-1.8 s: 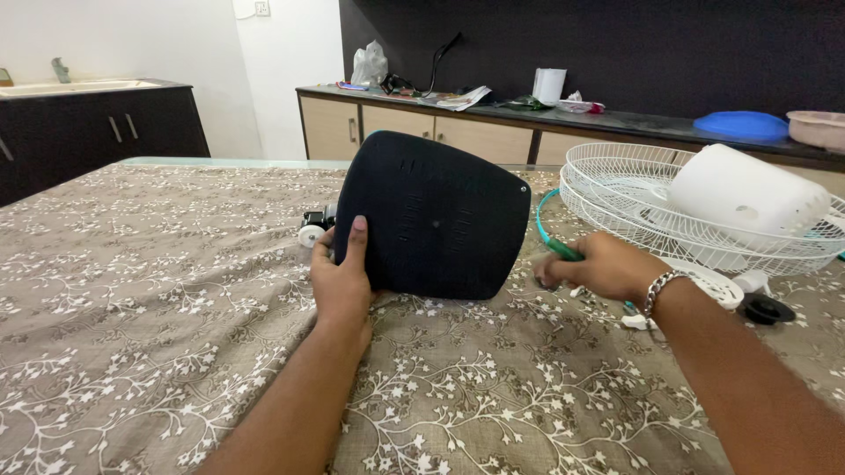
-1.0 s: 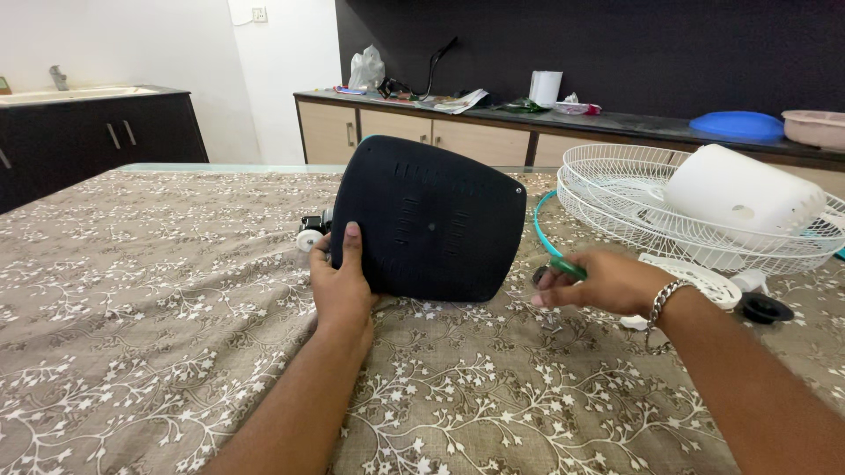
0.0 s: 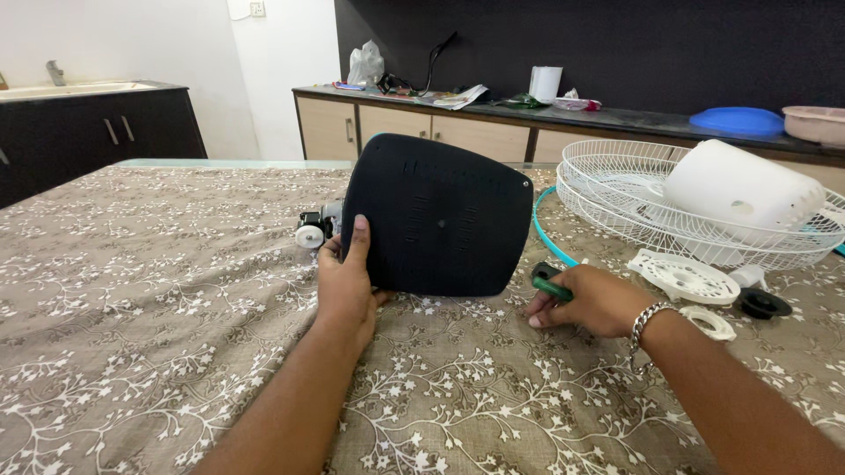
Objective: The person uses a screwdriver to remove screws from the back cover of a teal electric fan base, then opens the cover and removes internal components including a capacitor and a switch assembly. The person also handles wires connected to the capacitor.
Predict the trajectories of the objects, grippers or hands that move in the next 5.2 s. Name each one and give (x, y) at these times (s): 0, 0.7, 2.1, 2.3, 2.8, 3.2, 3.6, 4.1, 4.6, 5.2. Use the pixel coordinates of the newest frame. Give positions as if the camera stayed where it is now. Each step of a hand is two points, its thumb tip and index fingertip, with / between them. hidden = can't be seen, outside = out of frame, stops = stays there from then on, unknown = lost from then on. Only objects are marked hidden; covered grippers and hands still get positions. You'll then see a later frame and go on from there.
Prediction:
black vented base cover: (440, 218) (417, 211) (445, 246) stops
teal fan base: (434, 215) (417, 211) (443, 242) stops
green screwdriver: (552, 288) (525, 235) (546, 243) (546, 227) (554, 199) (558, 197) (562, 199) (549, 176) (544, 181) (576, 188)
left hand: (358, 220)/(355, 234) (314, 220)/(325, 236) (517, 200)/(534, 163) (516, 197)/(523, 172) (514, 187)/(516, 174) (519, 187)/(520, 174) (521, 190)/(522, 172) (517, 183)/(518, 174) (525, 192)/(517, 179) (525, 189)/(519, 179)
right hand: (533, 327)/(535, 319) (495, 233)/(494, 240) (554, 229)/(520, 233) (555, 212)/(516, 219) (562, 191)/(524, 196) (564, 189)/(525, 190) (559, 177)/(562, 196) (545, 202)/(556, 171) (549, 195)/(555, 178) (568, 195)/(585, 160)

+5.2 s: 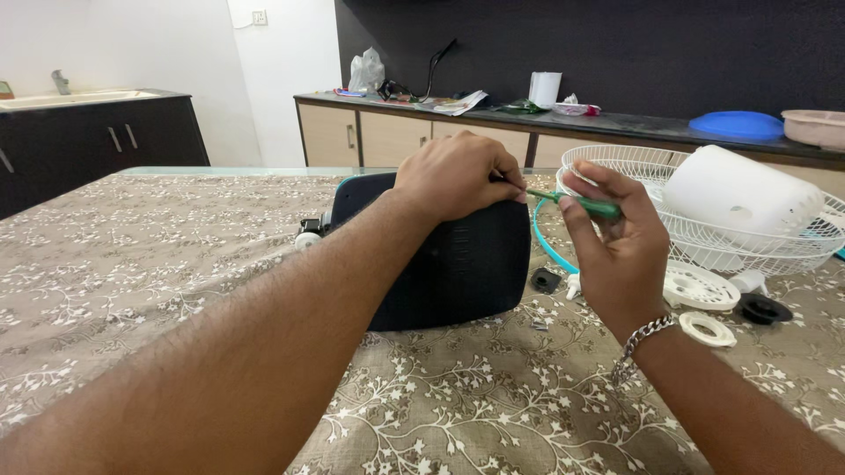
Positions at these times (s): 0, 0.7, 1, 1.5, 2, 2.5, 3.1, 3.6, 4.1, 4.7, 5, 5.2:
green screwdriver: (570, 201) (544, 188) (547, 187) (544, 194) (544, 194) (540, 201) (531, 193) (544, 188) stops
right hand: (563, 207)/(580, 173) (549, 201)/(555, 185) (551, 192)/(558, 168) (544, 210)/(551, 184) (540, 207)/(548, 172) (540, 213)/(542, 195) (541, 209)/(537, 186) (552, 200)/(547, 172) (548, 205)/(542, 174) (552, 211)/(552, 188) stops

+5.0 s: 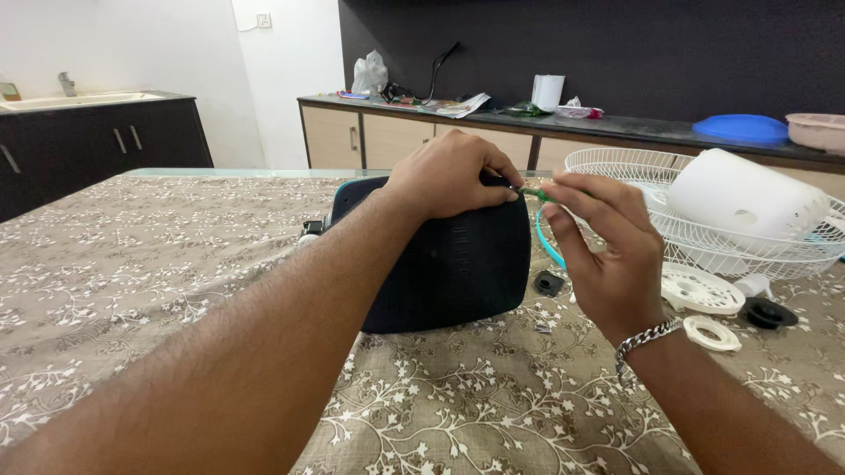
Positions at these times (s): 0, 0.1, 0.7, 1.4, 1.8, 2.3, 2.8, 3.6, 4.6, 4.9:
right hand: (551, 211)/(549, 189) (553, 208)/(548, 192) (564, 205)/(567, 170) (547, 212)/(552, 187) (550, 207)/(548, 190) (561, 210)/(552, 188) (553, 208)/(556, 187) (560, 212)/(557, 188) (538, 218)/(542, 183) (547, 214)/(549, 179)

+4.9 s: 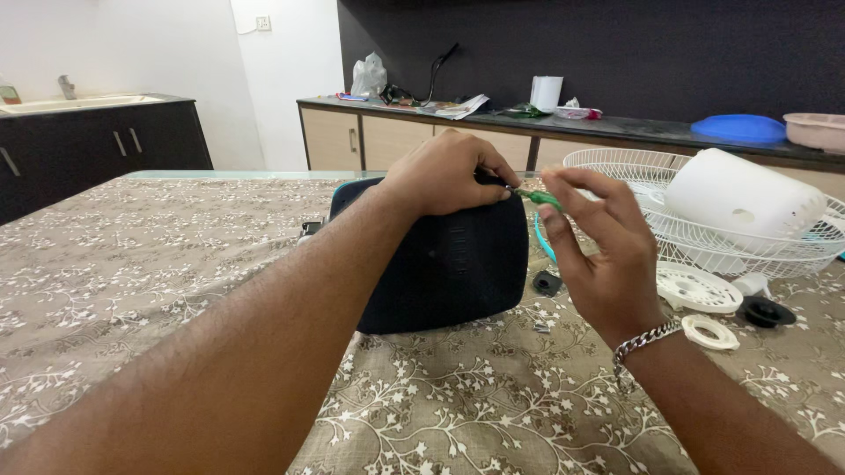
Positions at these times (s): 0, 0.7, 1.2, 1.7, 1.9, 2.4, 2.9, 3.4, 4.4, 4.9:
green screwdriver: (540, 197) (537, 210) (541, 203) (544, 204) (544, 207) (545, 207) (542, 198) (594, 190) (569, 315) (560, 298)
small silver screw: (508, 187) hidden hidden hidden hidden hidden (510, 187) (509, 187) (532, 228) (529, 306)
left hand: (502, 196)/(514, 181) (507, 197)/(508, 183) (506, 197)/(510, 182) (510, 198)/(511, 184) (513, 199)/(514, 185) (515, 199)/(514, 183) (508, 200)/(514, 181) (508, 199)/(512, 184) (531, 238)/(526, 224) (528, 318)/(524, 303)
right hand: (544, 213)/(546, 178) (533, 231)/(540, 200) (541, 219)/(549, 202) (538, 219)/(546, 195) (535, 223)/(549, 201) (534, 224)/(548, 203) (548, 218)/(549, 185) (603, 170)/(606, 155) (539, 337)/(525, 323) (540, 335)/(542, 322)

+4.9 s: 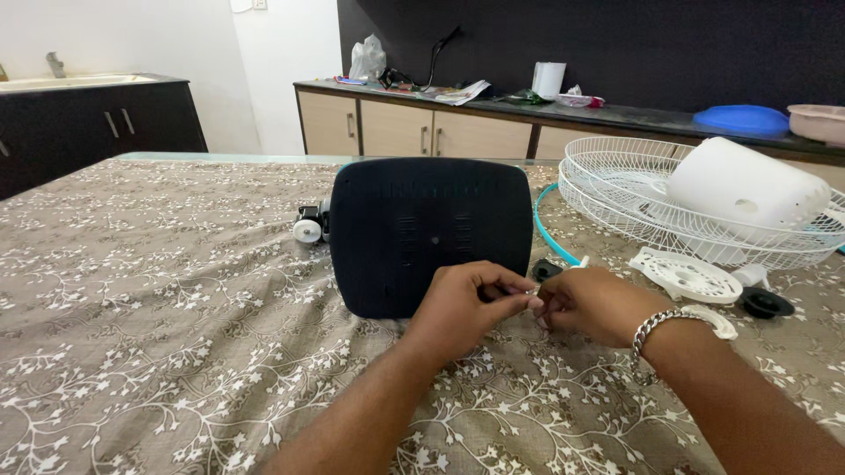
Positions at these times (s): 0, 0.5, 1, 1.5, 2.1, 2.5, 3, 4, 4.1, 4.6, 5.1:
black vented base cover: (432, 237) (432, 237) (432, 237) (432, 237) (436, 239) (437, 220) (439, 220) (437, 324) (435, 335) (429, 363) (430, 355)
teal fan base: (428, 235) (428, 235) (428, 235) (428, 235) (432, 236) (433, 217) stops
green screwdriver: (567, 283) (559, 267) (550, 252) (570, 278) hidden hidden hidden (603, 315) stops
small silver screw: (533, 293) (533, 316) (529, 279) hidden hidden hidden hidden hidden hidden hidden hidden
left hand: (533, 304)/(528, 289) (526, 327)/(530, 311) (528, 287)/(523, 274) (552, 288)/(551, 269) (356, 217)/(326, 223) (357, 219)/(344, 223) (353, 201)/(351, 227) (321, 331)/(366, 313) (331, 332)/(371, 312) (354, 286)/(350, 280) (355, 308)/(344, 281)
right hand: (543, 323)/(545, 310) (537, 330)/(545, 318) (564, 240)/(557, 252) (550, 258)/(544, 260) (522, 257)/(524, 269) (506, 238)/(514, 249) (495, 245)/(512, 246) (559, 347)/(571, 303) (550, 321)/(565, 300) (473, 280)/(492, 307) (471, 321)/(471, 309)

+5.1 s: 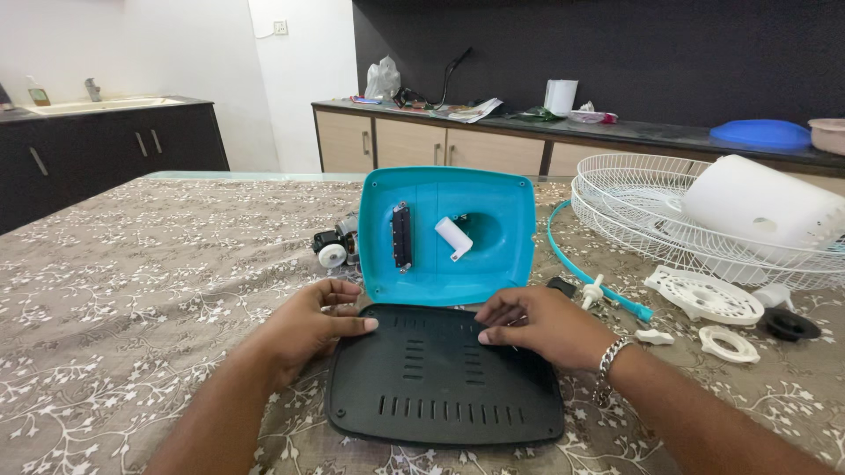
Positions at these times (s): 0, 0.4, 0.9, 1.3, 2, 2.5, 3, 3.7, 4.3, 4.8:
black vented base cover: (444, 372) (437, 375) (405, 389) (374, 394) (200, 361) (186, 357) (179, 365) stops
teal fan base: (448, 236) (448, 236) (448, 236) (448, 236) (448, 236) (448, 236) (442, 238) (452, 256) (450, 240) (452, 248)
green screwdriver: (615, 339) (615, 339) (615, 339) (615, 339) (615, 339) (615, 339) (578, 311) (518, 217) (504, 241) (484, 303)
left hand: (369, 324)/(358, 297) (364, 295)/(362, 295) (317, 323)/(330, 327) (282, 334)/(293, 338) (77, 403)/(75, 399) (100, 356)/(36, 351) (379, 232)/(348, 239) (372, 242)/(374, 244) (471, 284)/(451, 224) (461, 281)/(441, 229)
right hand: (485, 338)/(485, 326) (506, 302)/(510, 311) (462, 323)/(453, 312) (442, 340)/(442, 334) (451, 327)/(457, 329) (482, 363)/(472, 340) (563, 330)/(565, 311) (535, 203)/(522, 222) (523, 254)/(483, 257) (479, 292)/(452, 303)

